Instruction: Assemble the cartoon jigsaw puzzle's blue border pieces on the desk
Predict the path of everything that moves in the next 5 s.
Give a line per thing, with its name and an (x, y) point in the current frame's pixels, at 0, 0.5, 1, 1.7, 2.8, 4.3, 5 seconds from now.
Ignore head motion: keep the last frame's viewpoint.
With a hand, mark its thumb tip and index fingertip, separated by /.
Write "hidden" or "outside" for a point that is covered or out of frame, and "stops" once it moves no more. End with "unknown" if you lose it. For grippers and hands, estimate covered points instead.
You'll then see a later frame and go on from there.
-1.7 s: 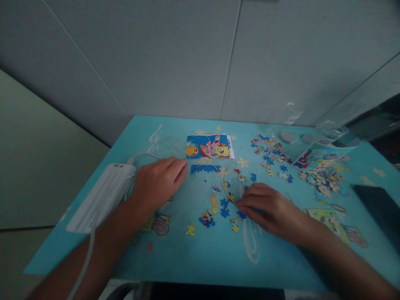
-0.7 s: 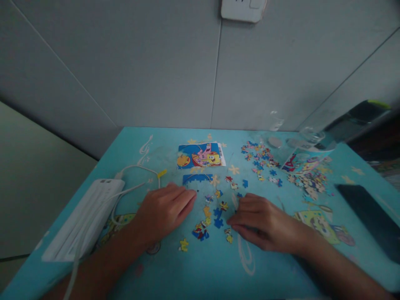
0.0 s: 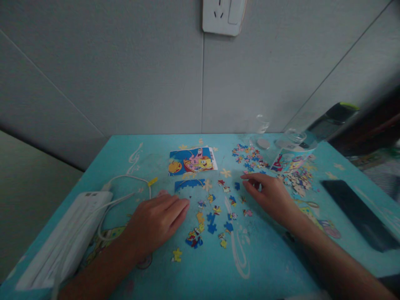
right hand: (246, 181)/(241, 178) (252, 179)/(245, 176) (242, 189)/(237, 189) (236, 203)/(230, 199) (235, 203)/(233, 201) (232, 208)/(227, 208) (214, 236)/(215, 230)

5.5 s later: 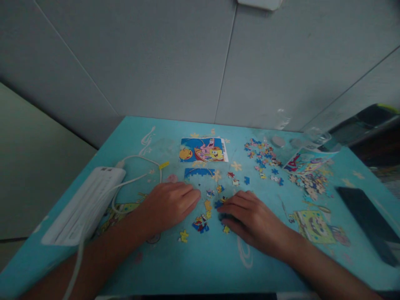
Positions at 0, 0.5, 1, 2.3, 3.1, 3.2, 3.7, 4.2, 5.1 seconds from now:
blue puzzle piece: (221, 216) (220, 212) (220, 209) (228, 207) stops
right hand: (225, 224)/(217, 214) (227, 225)/(214, 223) (229, 219)/(219, 216) (265, 182)/(255, 179) (245, 208)/(243, 200) (250, 199)/(248, 197) (252, 210)/(246, 204) (242, 212)/(242, 209) (243, 208)/(239, 203)

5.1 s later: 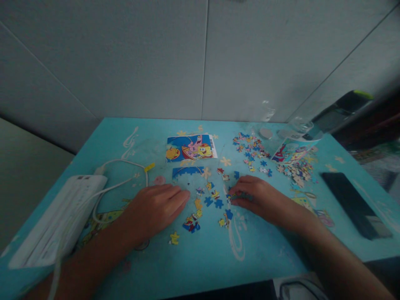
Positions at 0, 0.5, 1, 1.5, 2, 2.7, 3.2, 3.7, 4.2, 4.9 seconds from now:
blue puzzle piece: (219, 203) (219, 203) (219, 203) (219, 203) (219, 203) (219, 203) (219, 203) (219, 205) (210, 174) (204, 168)
blue and white puzzle piece: (229, 198) (228, 197) hidden hidden hidden hidden (225, 201) (223, 203) (221, 206) (221, 206)
left hand: (184, 201)/(187, 198) (183, 199)/(187, 198) (184, 198)/(187, 198) (185, 200)/(187, 198) (185, 200)/(188, 197) (197, 209)/(203, 205) (218, 212)/(222, 203) (198, 185)/(204, 177) stops
right hand: (234, 203)/(230, 198) (232, 201)/(228, 197) (232, 194)/(227, 189) (231, 198)/(225, 194) (229, 203)/(225, 201) (231, 202)/(226, 191) (230, 202)/(227, 196) (221, 211)/(219, 204) (214, 178)/(211, 173) (209, 171)/(208, 168)

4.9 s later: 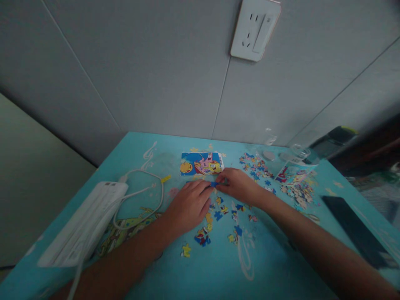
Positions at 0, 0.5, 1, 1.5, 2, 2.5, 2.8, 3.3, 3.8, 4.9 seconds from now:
blue puzzle piece with pale patch: (239, 207) (239, 207) (238, 209) (236, 212) (226, 185) (221, 184) stops
right hand: (218, 187)/(217, 184) (219, 184)/(217, 183) (246, 204)/(236, 200) (237, 220)/(232, 212) (229, 185)/(226, 185) (223, 183)/(221, 185) (223, 184)/(221, 186) (222, 182)/(220, 186) (223, 185)/(219, 183) (251, 185)/(245, 183)

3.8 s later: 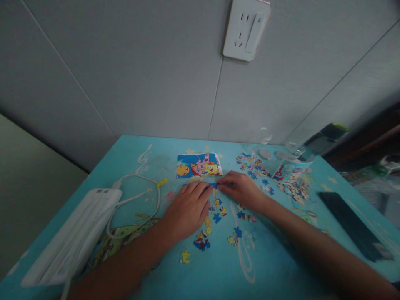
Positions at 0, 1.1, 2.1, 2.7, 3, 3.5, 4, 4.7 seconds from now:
pink and blue puzzle piece: (252, 219) (252, 219) (252, 219) (252, 219) (252, 219) (251, 219) (247, 205) (228, 189)
left hand: (210, 203)/(215, 189) (208, 203)/(216, 190) (204, 200)/(213, 190) (203, 201)/(212, 191) stops
right hand: (221, 186)/(217, 184) (249, 185)/(243, 183) (250, 189)/(244, 187) (251, 187)/(244, 185) (255, 212)/(252, 209) (254, 222)/(253, 222) (249, 203)/(247, 205) (230, 192)/(233, 190)

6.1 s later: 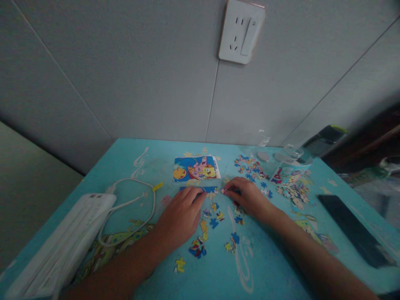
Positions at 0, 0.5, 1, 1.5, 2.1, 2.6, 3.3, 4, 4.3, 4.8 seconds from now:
left hand: (199, 206)/(210, 196) (199, 207)/(209, 195) (198, 206)/(209, 195) (199, 207)/(209, 196) (199, 207)/(209, 195) (202, 205)/(209, 196) (213, 205)/(217, 191) (211, 205)/(217, 191) stops
right hand: (226, 192)/(225, 191) (223, 191)/(220, 190) (223, 191)/(220, 189) (223, 191)/(218, 188) (229, 183)/(220, 179) (222, 191)/(219, 187) (224, 188)/(220, 189) (255, 197)/(250, 198) (253, 216)/(250, 219) (255, 220)/(252, 221)

